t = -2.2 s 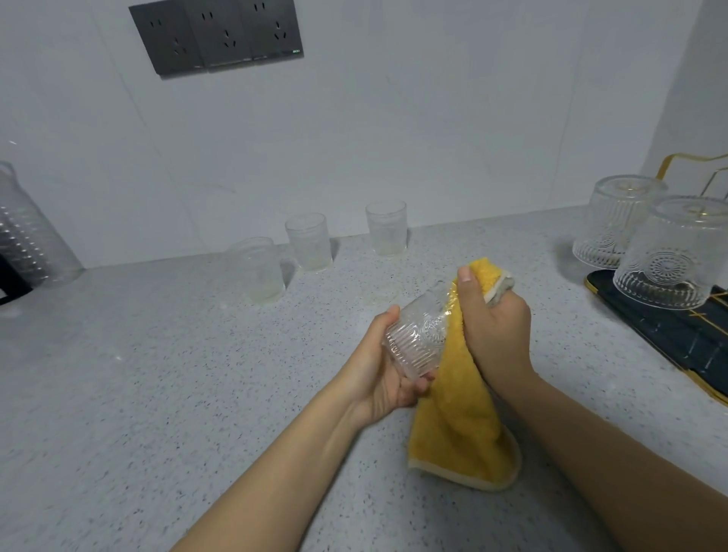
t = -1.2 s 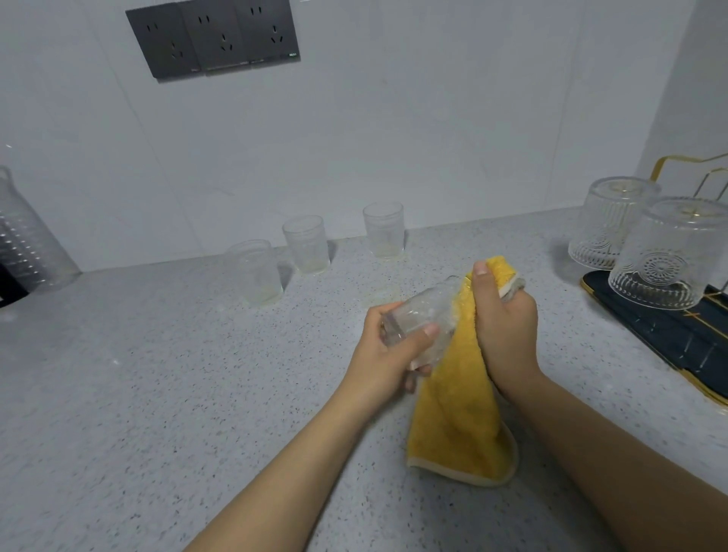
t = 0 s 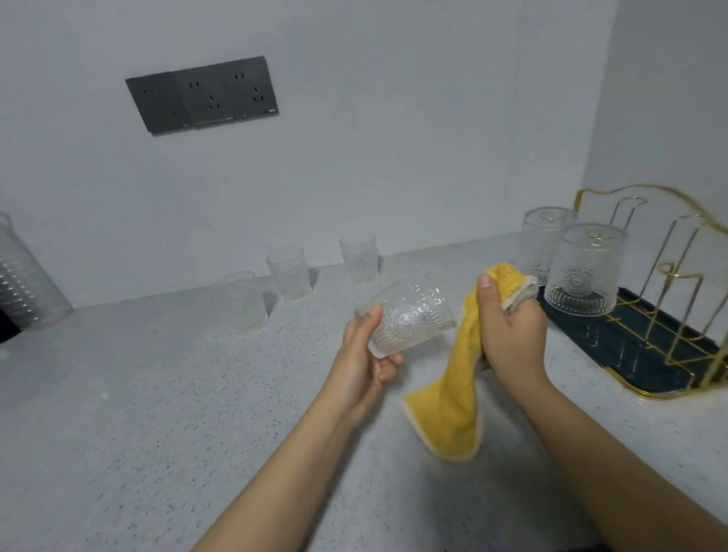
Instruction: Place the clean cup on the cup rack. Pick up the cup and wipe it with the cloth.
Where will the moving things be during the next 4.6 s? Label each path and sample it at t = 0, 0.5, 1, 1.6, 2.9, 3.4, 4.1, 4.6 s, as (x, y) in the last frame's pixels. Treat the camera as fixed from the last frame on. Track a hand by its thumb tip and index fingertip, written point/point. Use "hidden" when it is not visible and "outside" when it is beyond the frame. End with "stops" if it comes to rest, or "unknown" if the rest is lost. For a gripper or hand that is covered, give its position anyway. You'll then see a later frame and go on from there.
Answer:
yellow cloth: (461, 370) (642, 397) outside outside (394, 353) (339, 341) (335, 342) (380, 340)
clear patterned glass cup: (406, 315) (611, 291) outside outside (611, 314) stops
clear patterned glass cup: (241, 302) (241, 302) (241, 302) (241, 302) (241, 302) (241, 302) (267, 305) (343, 323)
left hand: (382, 309)/(387, 315) (564, 268)/(520, 256) (708, 260)/(624, 217) outside/(641, 233) (346, 283)/(340, 278) (276, 282)/(223, 267) (284, 290)/(235, 286) (340, 290)/(353, 299)
right hand: (481, 276)/(491, 320) (716, 300)/(702, 350) outside outside (394, 268)/(403, 303) (327, 276)/(342, 304) (326, 286)/(343, 312) (360, 323)/(350, 316)

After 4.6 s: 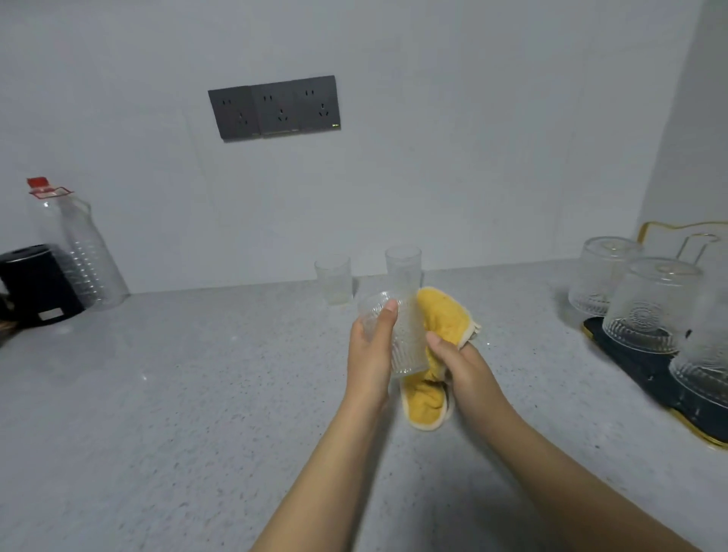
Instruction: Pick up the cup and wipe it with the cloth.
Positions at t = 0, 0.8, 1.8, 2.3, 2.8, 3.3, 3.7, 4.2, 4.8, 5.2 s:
yellow cloth: (435, 353) (443, 351) (441, 353) (443, 360) (445, 370) (443, 374) (446, 382) (444, 383) (448, 386) (465, 402)
clear patterned glass cup: (394, 332) (408, 337) (408, 335) (410, 342) (420, 344) (418, 348) (424, 350) (423, 351) (426, 351) (437, 365)
left hand: (397, 299)/(404, 310) (440, 323)/(433, 320) (443, 322)/(412, 313) (434, 325)/(413, 315) (443, 319)/(400, 305) (436, 319)/(413, 315) (453, 336)/(426, 324) (452, 337)/(429, 325) (450, 336)/(433, 326) (460, 345)/(449, 339)
right hand: (416, 334)/(406, 326) (439, 322)/(420, 319) (442, 331)/(423, 325) (446, 326)/(426, 317) (459, 319)/(435, 327) (461, 318)/(431, 323) (467, 316)/(431, 331) (469, 316)/(431, 329) (475, 315)/(442, 330) (492, 300)/(456, 318)

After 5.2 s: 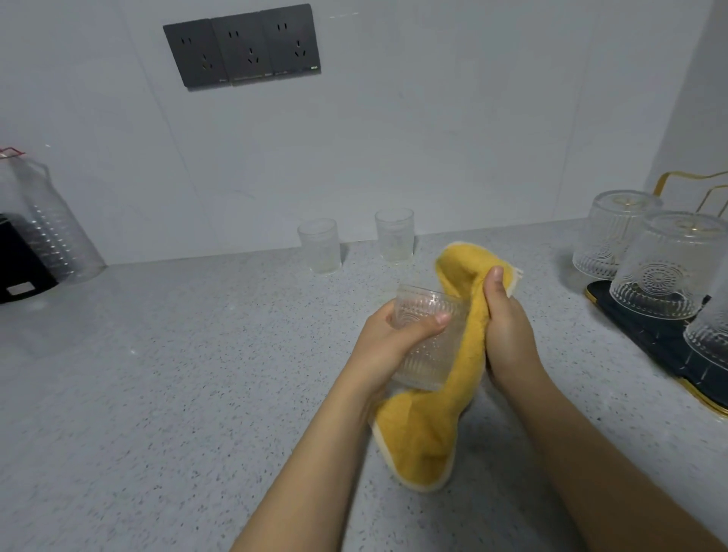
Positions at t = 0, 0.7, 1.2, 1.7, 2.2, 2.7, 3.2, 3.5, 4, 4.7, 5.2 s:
yellow cloth: (458, 376) (446, 377) (423, 398) (437, 393) (440, 390) (442, 389) (424, 403) (439, 392) (423, 397) (439, 392) (427, 397)
clear patterned glass cup: (428, 337) (422, 318) (424, 349) (426, 334) (421, 331) (428, 326) (417, 344) (419, 330) (416, 336) (422, 331) (423, 337)
left hand: (453, 316)/(442, 309) (410, 286)/(407, 286) (417, 301)/(431, 332) (394, 286)/(421, 311) (401, 299)/(411, 302) (399, 292)/(414, 291) (395, 294)/(414, 341) (407, 301)/(416, 294) (389, 285)/(418, 324) (393, 281)/(429, 303) (398, 292)/(421, 328)
right hand: (490, 264)/(449, 285) (451, 277)/(429, 312) (410, 401)/(391, 366) (433, 376)/(423, 366) (446, 359)/(420, 341) (449, 361)/(421, 340) (415, 392)/(423, 387) (447, 361)/(414, 342) (413, 382)/(420, 374) (442, 371)/(420, 357) (420, 385)/(424, 375)

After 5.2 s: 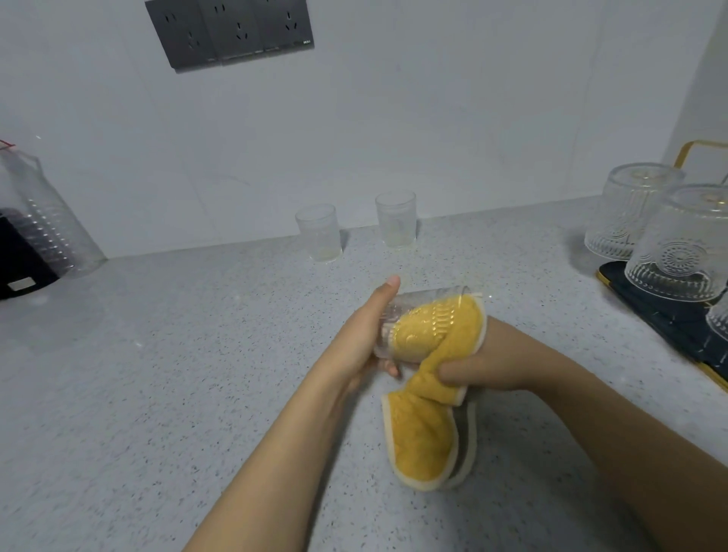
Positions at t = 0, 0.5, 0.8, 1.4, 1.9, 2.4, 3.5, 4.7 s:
yellow cloth: (431, 389) (427, 392) (446, 385) (435, 361) (453, 369) (426, 398) (425, 391) (462, 375)
clear patterned glass cup: (427, 326) (423, 333) (426, 318) (412, 310) (396, 312) (379, 284) (379, 286) (450, 311)
left hand: (400, 279)/(424, 316) (408, 286)/(423, 340) (426, 293)/(423, 283) (404, 277)/(429, 305) (408, 281)/(414, 285) (409, 279)/(370, 258) (414, 286)/(363, 261) (470, 317)/(448, 305)
right hand: (424, 376)/(427, 366) (419, 384)/(419, 382) (448, 356)/(417, 336) (436, 308)/(443, 306) (446, 301)/(442, 288) (448, 283)/(394, 310) (453, 280)/(399, 296) (508, 245)/(509, 290)

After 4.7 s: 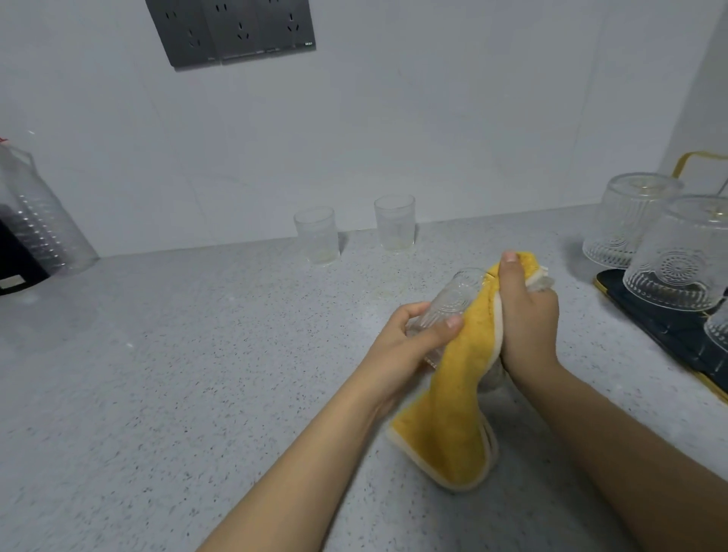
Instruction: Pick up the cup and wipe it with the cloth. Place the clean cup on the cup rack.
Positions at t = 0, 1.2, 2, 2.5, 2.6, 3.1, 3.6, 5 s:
yellow cloth: (461, 381) (459, 380) (466, 381) (467, 380) (467, 379) (470, 379) (480, 369) outside
clear patterned glass cup: (449, 316) (448, 311) (449, 311) (451, 313) (449, 311) (451, 312) (451, 302) outside
left hand: (470, 323)/(447, 310) (422, 297)/(453, 312) (463, 320)/(442, 310) (464, 313)/(441, 307) (461, 315)/(439, 311) (462, 322)/(443, 311) (433, 294)/(451, 297) outside
right hand: (508, 252)/(508, 296) (491, 256)/(495, 301) (506, 254)/(506, 298) (509, 253)/(509, 298) (507, 254)/(509, 299) (509, 251)/(511, 297) (527, 245)/(525, 290) outside

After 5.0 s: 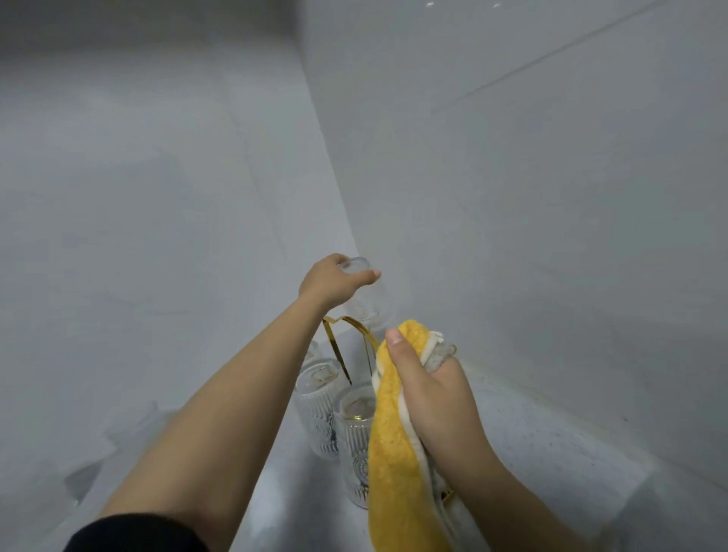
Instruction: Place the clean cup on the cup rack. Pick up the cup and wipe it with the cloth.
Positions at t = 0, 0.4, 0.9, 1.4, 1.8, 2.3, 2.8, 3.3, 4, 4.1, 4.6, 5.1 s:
yellow cloth: (404, 444) (409, 438) (408, 428) (403, 435) (357, 486) outside outside outside outside outside (156, 538) (127, 529)
clear patterned glass cup: (364, 291) (372, 321) (370, 334) (370, 342) (366, 325) stops
clear patterned glass cup: (139, 432) (139, 432) (139, 432) (139, 432) (139, 432) (139, 432) (139, 432) (139, 432) (139, 432) (139, 432) (147, 434) (62, 498)
left hand: (379, 267)/(347, 257) (391, 308)/(363, 299) (389, 323)/(362, 307) (386, 302)/(358, 313) (326, 292)/(329, 305) (114, 479)/(116, 496) outside outside (76, 517)/(67, 530) (96, 487)/(82, 489) (161, 428)/(129, 425) (70, 468)/(69, 466)
right hand: (391, 327)/(414, 385) (401, 330)/(407, 376) (404, 331)/(406, 362) (401, 333)/(403, 375) (343, 349)/(342, 383) (170, 437)/(104, 479) outside outside/(125, 541) (134, 457)/(130, 470) (141, 453)/(140, 467) (176, 440)/(201, 452) (165, 436)/(147, 457)

